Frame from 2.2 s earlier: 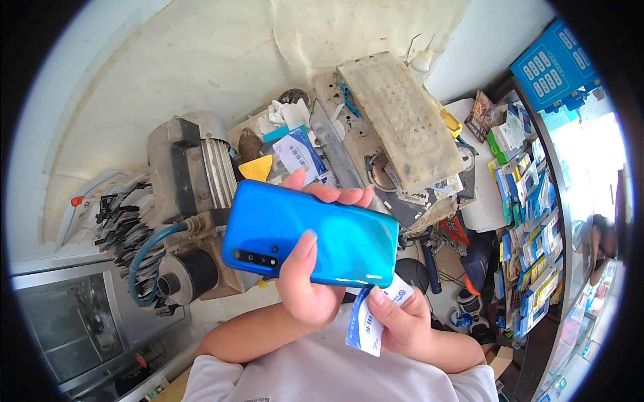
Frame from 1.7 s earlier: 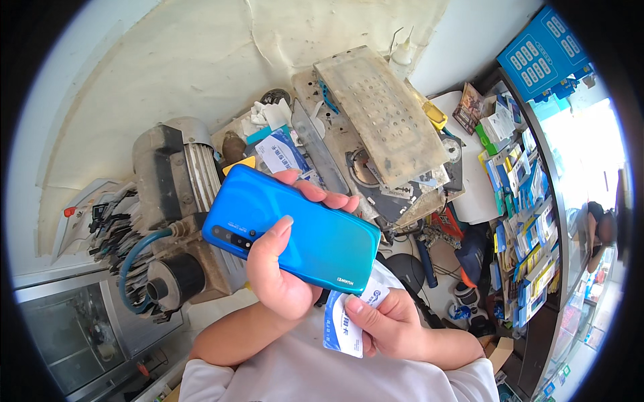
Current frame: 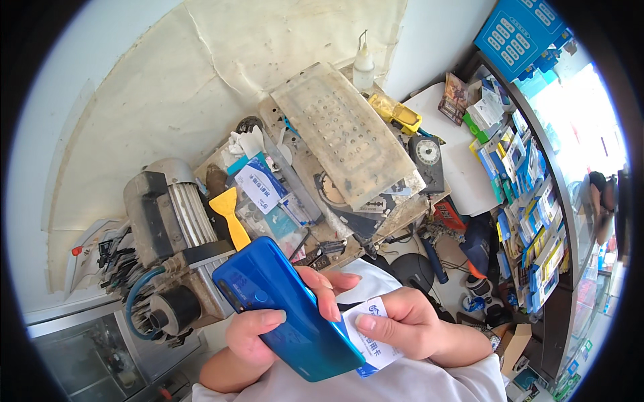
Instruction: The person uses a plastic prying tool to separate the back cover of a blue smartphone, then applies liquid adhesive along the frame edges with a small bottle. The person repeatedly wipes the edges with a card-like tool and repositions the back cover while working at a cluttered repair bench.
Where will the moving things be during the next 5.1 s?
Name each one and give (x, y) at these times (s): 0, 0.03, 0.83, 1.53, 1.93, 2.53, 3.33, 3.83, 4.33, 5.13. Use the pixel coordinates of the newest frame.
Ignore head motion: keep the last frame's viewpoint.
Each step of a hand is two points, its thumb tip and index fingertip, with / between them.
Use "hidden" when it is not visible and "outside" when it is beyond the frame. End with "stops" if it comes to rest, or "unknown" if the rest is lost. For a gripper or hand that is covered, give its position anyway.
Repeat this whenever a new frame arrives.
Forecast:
blue smartphone: (287, 312) (286, 312) (293, 321) (295, 323) (296, 296) (310, 288) (319, 289) (317, 291) (315, 293) (326, 301)
white and blue prying card: (370, 336) (369, 337) (359, 357) (360, 350) (363, 293) (383, 265) (400, 274) (397, 276) (395, 278) (409, 293)
small needle-tip bottle: (363, 68) (363, 68) (363, 68) (363, 68) (363, 68) (474, 146) (455, 290) (456, 292) (462, 296) (459, 297)
left hand: (268, 314)/(325, 276) (265, 316)/(320, 267) (239, 274)/(263, 237) (248, 288)/(274, 246) (244, 275)/(262, 243) (260, 281)/(267, 247) (270, 281)/(284, 243) unknown
right hand: (359, 323)/(341, 333) (358, 326)/(341, 334) (342, 348)/(338, 346) (340, 341)/(338, 338) (409, 95)/(409, 65) (494, 199)/(469, 105) (474, 315)/(451, 262) (474, 315)/(451, 266) (481, 323)/(460, 272) (478, 323)/(454, 271)

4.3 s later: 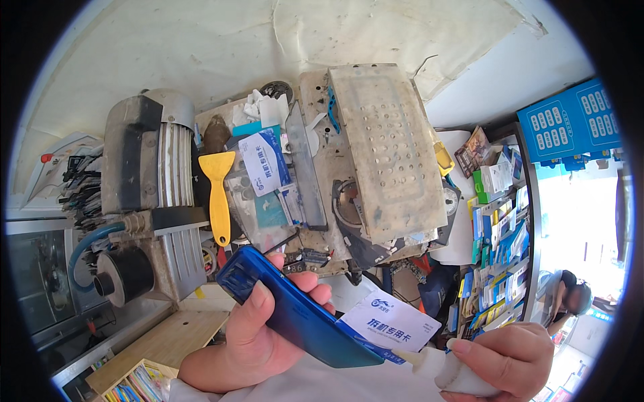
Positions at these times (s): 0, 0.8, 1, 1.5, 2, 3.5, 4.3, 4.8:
blue smartphone: (296, 314) (306, 326) (312, 331) (298, 330) (302, 328) (327, 358) (334, 357) (336, 361)
white and blue prying card: (387, 326) (397, 344) (402, 347) hidden hidden (360, 371) (371, 352) (376, 344)
small needle-tip bottle: (458, 371) (453, 370) (458, 371) (447, 279) (418, 257) stops
left hand: (242, 287)/(273, 249) (265, 318)/(288, 270) (272, 327)/(296, 279) (243, 310)/(269, 274) (253, 305)/(290, 275) (251, 285)/(320, 332) (292, 292)/(337, 330) (299, 298)/(342, 333)
right hand: (451, 389)/(456, 344) (449, 389)/(452, 341) (450, 388)/(455, 339) (426, 288)/(455, 260) (422, 302)/(440, 278) (349, 372)/(348, 369) (356, 348)/(349, 344) (362, 338)/(356, 339)

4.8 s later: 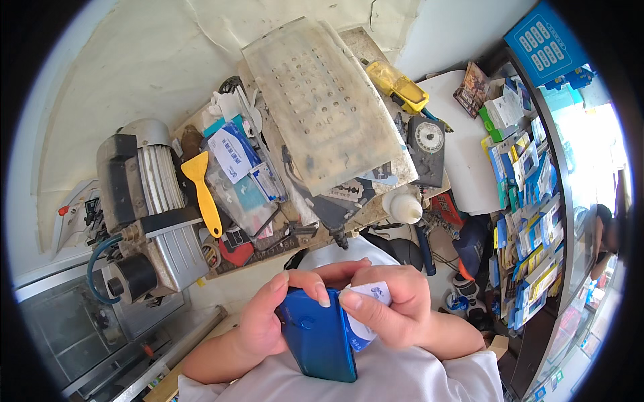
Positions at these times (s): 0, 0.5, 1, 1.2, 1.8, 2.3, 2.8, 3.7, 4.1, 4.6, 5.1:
blue smartphone: (317, 334) (321, 338) (321, 341) (321, 344) (324, 346) (323, 347) (321, 345) (319, 343) (307, 341) (294, 335) (279, 342)
white and blue prying card: (364, 314) (382, 308) (389, 319) (388, 323) (386, 323) (387, 318) (372, 312) (367, 307) (363, 305) (351, 298) (336, 312)
small needle-tip bottle: (402, 206) (402, 206) (402, 206) (402, 206) (402, 206) (402, 206) (402, 206) (402, 206) (402, 206) (425, 232) (345, 355)
left hand: (273, 270)/(319, 303) (256, 265)/(344, 290) (271, 270)/(370, 326) (284, 271)/(374, 332) (298, 272)/(377, 337) (289, 271)/(376, 332) (293, 270)/(375, 332) (297, 274)/(374, 336) (285, 267)/(360, 334) (277, 263)/(344, 332) (255, 273)/(337, 337)
right hand: (343, 307)/(342, 308) (358, 302)/(356, 305) (360, 314)/(384, 320) (356, 319)/(383, 322) (351, 320)/(386, 322) (358, 331)/(387, 325) (343, 319)/(371, 317) (335, 315)/(359, 313) (383, 295)/(396, 283) (408, 247)/(441, 213) (358, 390)/(388, 319)

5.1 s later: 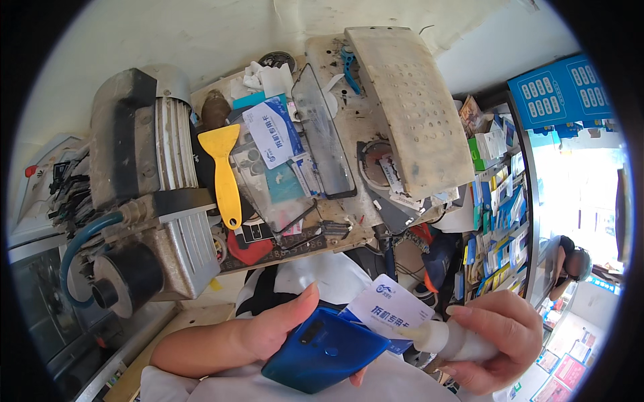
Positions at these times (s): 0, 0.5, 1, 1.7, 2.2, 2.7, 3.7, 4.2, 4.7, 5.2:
blue smartphone: (325, 351) (315, 350) (318, 351) (297, 326) (266, 245) (273, 235) (298, 240) (289, 236) (288, 286) (327, 369)
small needle-tip bottle: (455, 340) (422, 343) (430, 346) (482, 294) (458, 253) (434, 215) (441, 218) stops
left hand: (298, 275)/(379, 338) (279, 279)/(366, 324) (283, 282)/(369, 324) (233, 232)/(352, 298) (167, 156)/(284, 138) (177, 155)/(283, 131) (184, 166)/(308, 147) (155, 187)/(285, 140) (192, 184)/(343, 216) (319, 249)/(393, 312)
right hand: (434, 377)/(459, 310) (420, 364)/(427, 315) (421, 368)/(433, 317) (462, 333)/(480, 261) (436, 266)/(469, 233) (416, 224)/(445, 200) (342, 331)/(372, 227) (327, 332)/(366, 224) (381, 353)/(400, 269) (383, 366)/(381, 342)

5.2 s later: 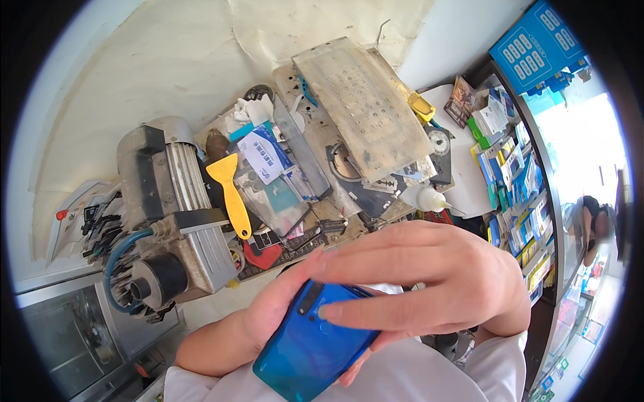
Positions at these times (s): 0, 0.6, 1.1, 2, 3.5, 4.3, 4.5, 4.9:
blue smartphone: (314, 340) (312, 323) (315, 328) (316, 317) (272, 323) (258, 331) (278, 340) (267, 341)
white and blue prying card: (265, 153) (265, 153) (265, 153) (265, 153) hidden (297, 234) (321, 254) (332, 259)
left hand: (307, 241)/(381, 289) (302, 216)/(342, 321) (311, 217)/(331, 317) (304, 214)/(376, 262) (271, 327)/(304, 271) (245, 337)/(313, 308) (261, 345)/(324, 320) (261, 343)/(320, 325)
right hand: (364, 336)/(342, 304) (364, 309)/(347, 285) (360, 304)/(346, 280) (376, 314)/(361, 298) (261, 159)/(258, 128) (281, 242)/(280, 216) (308, 268)/(304, 244) (353, 267)/(310, 249)

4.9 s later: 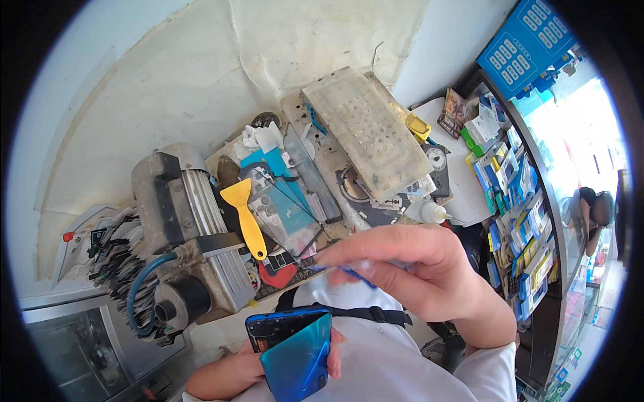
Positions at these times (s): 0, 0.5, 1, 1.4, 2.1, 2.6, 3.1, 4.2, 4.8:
blue smartphone: (292, 354) (261, 354) (270, 346) (277, 345) (312, 359) (292, 344) (293, 343) (292, 341) (285, 322)
white and blue prying card: (352, 271) (359, 289) (358, 278) (380, 271) (364, 334) (340, 309) (341, 311) (350, 315) (349, 290)
left hand: (288, 355)/(339, 336) (251, 312)/(324, 321) (246, 313)/(316, 306) (249, 318)/(337, 315) (288, 390)/(349, 331) (257, 322)/(325, 286) (259, 324)/(328, 286) (251, 319)/(330, 295) (233, 298)/(315, 294)
right hand: (371, 277)/(336, 264) (373, 301)/(363, 319) (407, 282)/(346, 219) (379, 281)/(366, 277) (377, 314)/(363, 316) (345, 317)/(352, 309) (347, 317)/(358, 310) (339, 329)/(340, 320) (418, 236)/(445, 200)

